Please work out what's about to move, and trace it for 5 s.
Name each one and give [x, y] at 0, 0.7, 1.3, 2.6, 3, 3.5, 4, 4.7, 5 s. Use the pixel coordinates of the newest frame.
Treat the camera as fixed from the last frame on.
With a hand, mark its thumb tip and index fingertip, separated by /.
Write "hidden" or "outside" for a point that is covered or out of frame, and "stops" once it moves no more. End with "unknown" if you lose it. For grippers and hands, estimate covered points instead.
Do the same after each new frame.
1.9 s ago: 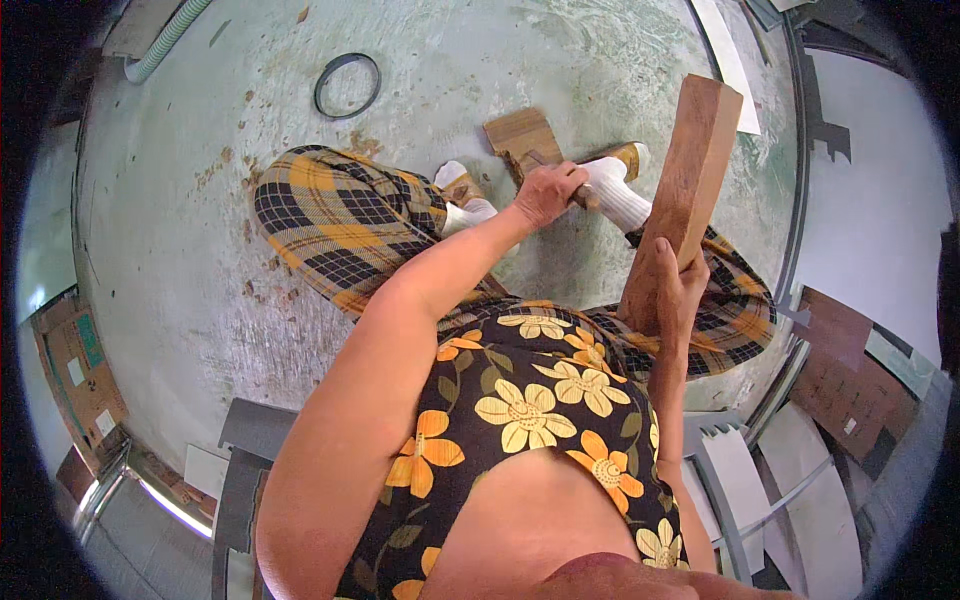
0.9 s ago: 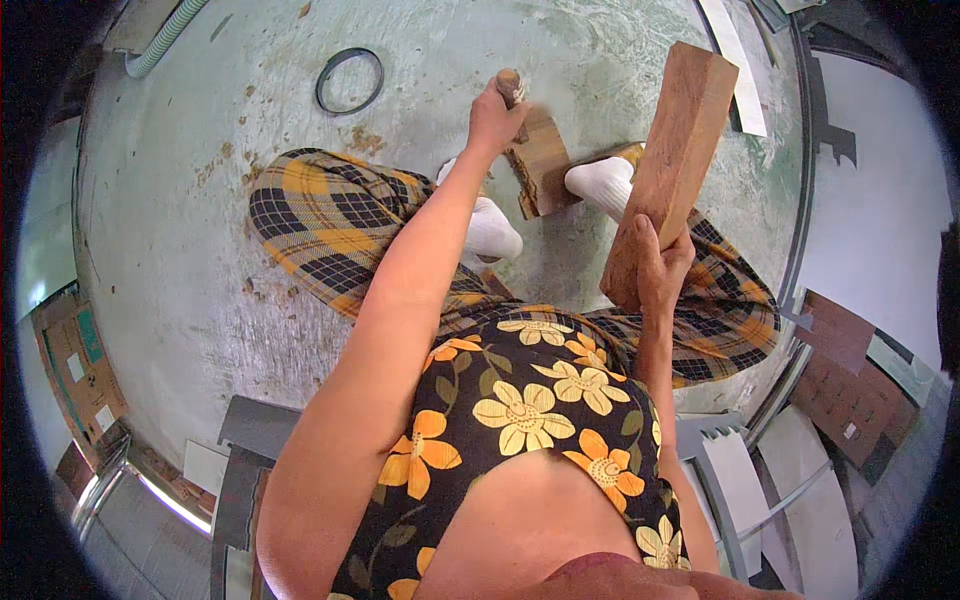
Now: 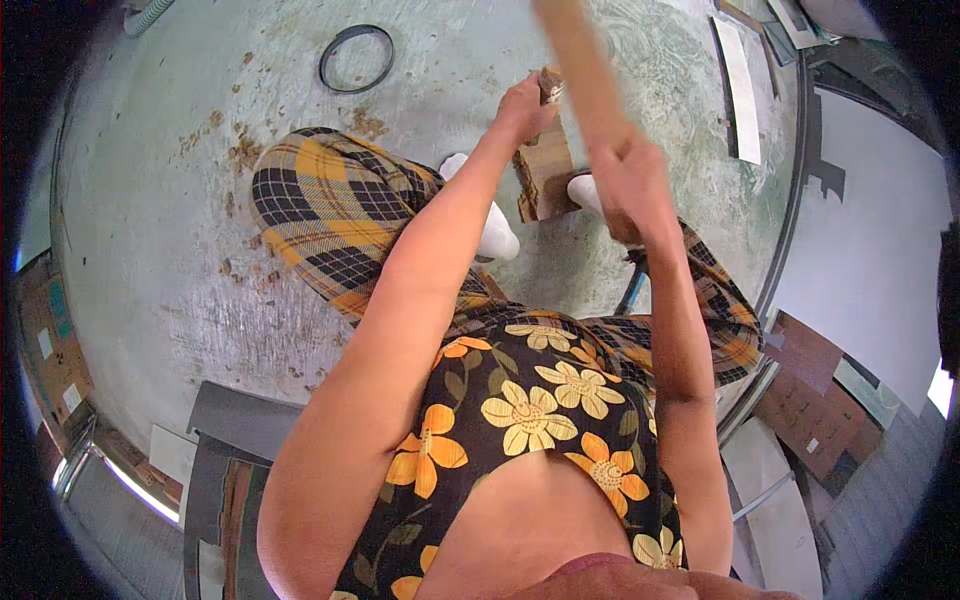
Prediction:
long wooden block mallet: [597, 105] [603, 108] [633, 111] [583, 102] [607, 106] [564, 101] [573, 101] [574, 107] [609, 76]
wooden-handled chisel: [545, 99] [548, 98] [548, 100] [542, 101] [544, 97] [527, 111] [537, 103] [539, 112] [541, 99]
right hand: [605, 133]/[619, 123] [603, 140]/[616, 135] [626, 140]/[638, 137] [585, 139]/[601, 133] [604, 134]/[620, 127] [584, 138]/[602, 131] [576, 136]/[593, 128] [583, 128]/[599, 117] [587, 112]/[598, 102]

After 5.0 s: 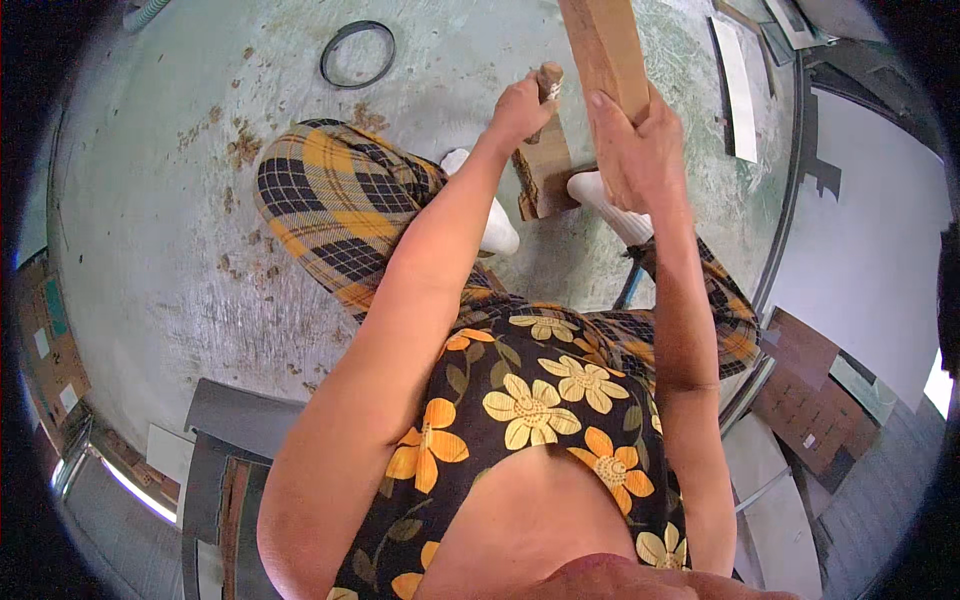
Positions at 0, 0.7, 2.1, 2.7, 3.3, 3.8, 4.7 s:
long wooden block mallet: [615, 75] [578, 100] [651, 109] [602, 91] [610, 117] [612, 93] [628, 113]
right hand: [593, 109]/[603, 100] [585, 133]/[604, 126] [639, 128]/[650, 122] [599, 123]/[611, 116] [610, 152]/[621, 145] [602, 139]/[614, 123] [622, 147]/[631, 143]

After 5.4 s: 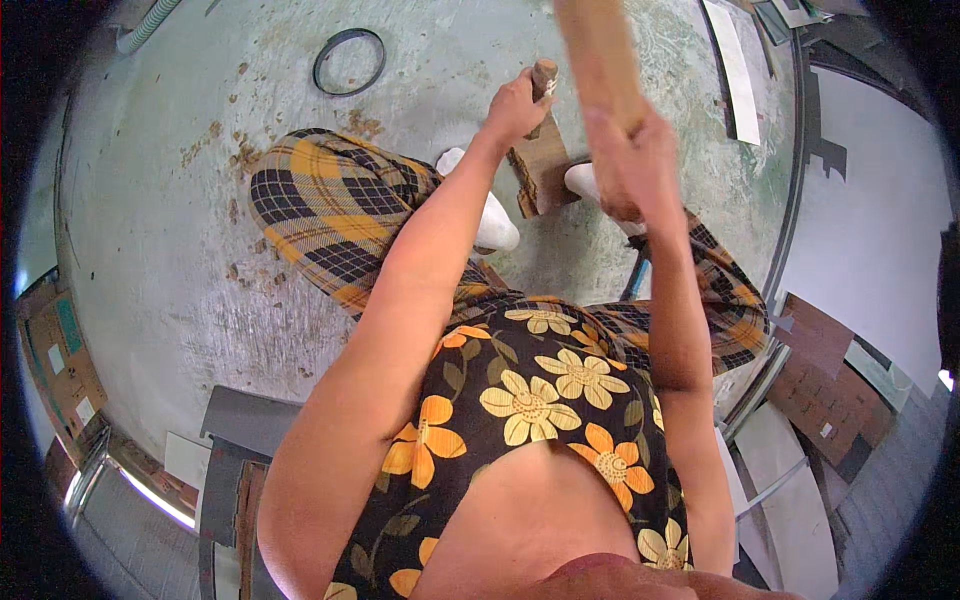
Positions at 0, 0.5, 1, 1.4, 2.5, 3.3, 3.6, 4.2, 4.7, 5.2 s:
long wooden block mallet: [607, 82] [575, 107] [602, 103] [640, 90] [589, 103] [573, 80] [568, 100] [673, 182] [689, 203] [637, 196]
wooden-handled chisel: [540, 93] [535, 97] [534, 95] [533, 91] [527, 92] [520, 91] [526, 96] [577, 192] [568, 185] [570, 180]
left hand: [549, 99]/[535, 79] [550, 99]/[535, 79] [546, 103]/[530, 75] [545, 99]/[525, 80] [542, 97]/[522, 75] [534, 97]/[517, 76] [543, 102]/[525, 80] [584, 210]/[596, 186] [573, 206]/[586, 182] [575, 198]/[584, 175]
right hand: [597, 116]/[609, 110] [579, 131]/[594, 127] [598, 140]/[609, 135] [621, 108]/[633, 99] [589, 143]/[598, 138] [565, 119]/[579, 108] [568, 135]/[582, 128] [655, 221]/[656, 211] [632, 235]/[663, 222] [604, 233]/[629, 214]

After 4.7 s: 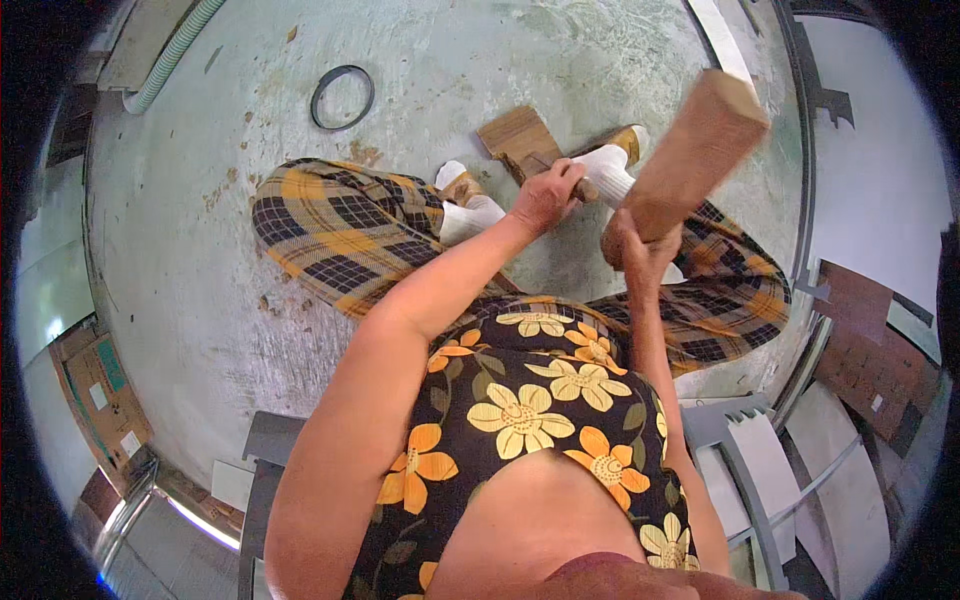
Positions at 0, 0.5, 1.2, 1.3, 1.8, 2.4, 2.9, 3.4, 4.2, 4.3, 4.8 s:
long wooden block mallet: [682, 172] [630, 176] [592, 185] [584, 186] [579, 158] [569, 179] [565, 159] [635, 145] [599, 174] [602, 177] [630, 164]
wooden-handled chisel: [564, 178] [564, 173] [549, 149] [550, 145] [549, 146] [550, 148] [513, 115] [551, 150] stops
left hand: [573, 198]/[580, 172] [573, 190]/[576, 166] [561, 154]/[552, 128] [561, 149]/[550, 127] [562, 152]/[552, 131] [562, 153]/[552, 131] [529, 118]/[515, 104] [558, 156]/[557, 133] [567, 158]/[566, 134] stops
right hand: [628, 216]/[659, 198] [603, 219]/[626, 196] [574, 201]/[573, 199] [568, 200]/[566, 201] [560, 171]/[562, 173] [552, 187]/[558, 186] [550, 176]/[552, 178] [599, 174]/[616, 162] [588, 219]/[607, 193] [586, 221]/[601, 196] [594, 214]/[606, 195]

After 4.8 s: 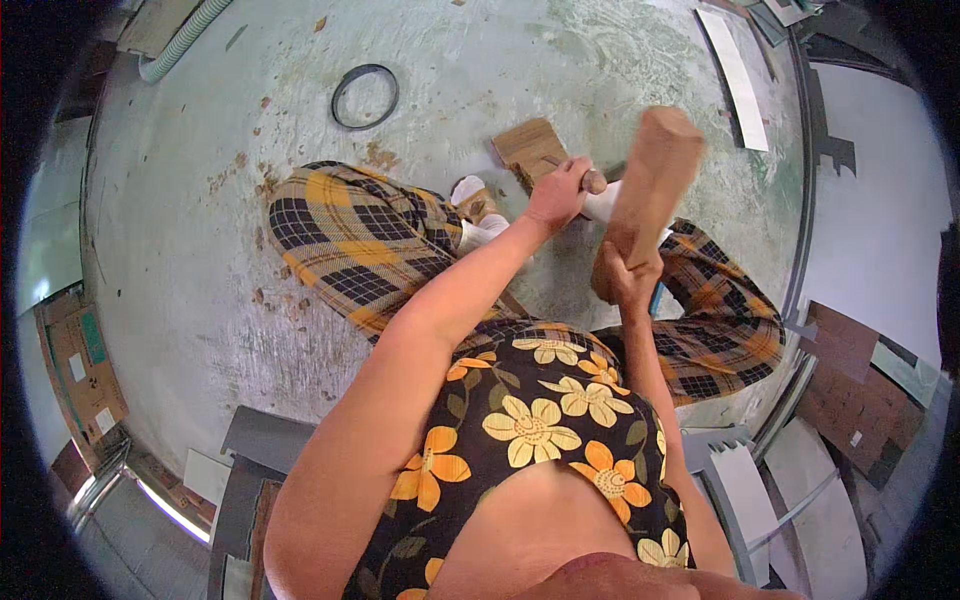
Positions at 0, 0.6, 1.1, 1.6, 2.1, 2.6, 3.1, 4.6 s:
long wooden block mallet: [646, 201] [616, 210] [634, 208] [614, 215] [635, 203] [649, 215] [614, 216] [611, 214]

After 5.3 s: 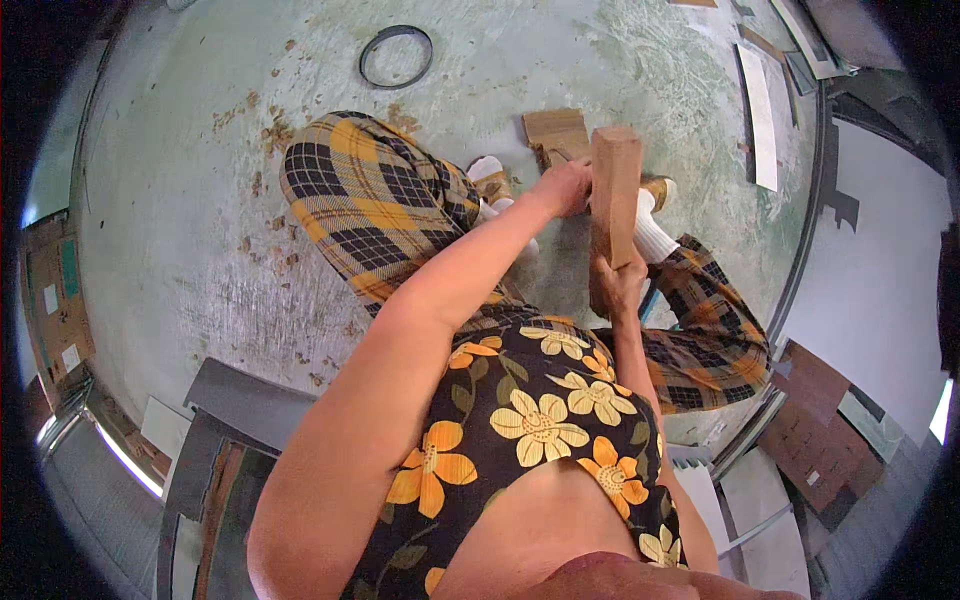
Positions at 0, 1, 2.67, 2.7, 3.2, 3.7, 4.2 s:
long wooden block mallet: [614, 217] [680, 233] [702, 240] [710, 246] [705, 241] [669, 237] [648, 236]
wooden-handled chisel: [576, 174] [621, 204] [624, 190] [625, 191] [626, 192] [628, 194] [615, 189]
left hand: [610, 198]/[619, 183] [619, 214]/[634, 202] [625, 203]/[641, 186] stops
right hand: [611, 259]/[625, 245] [642, 255]/[651, 251] [656, 256]/[671, 251] [659, 257]/[672, 253] [647, 253]/[655, 251] [633, 253]/[642, 253] [623, 251]/[632, 251]

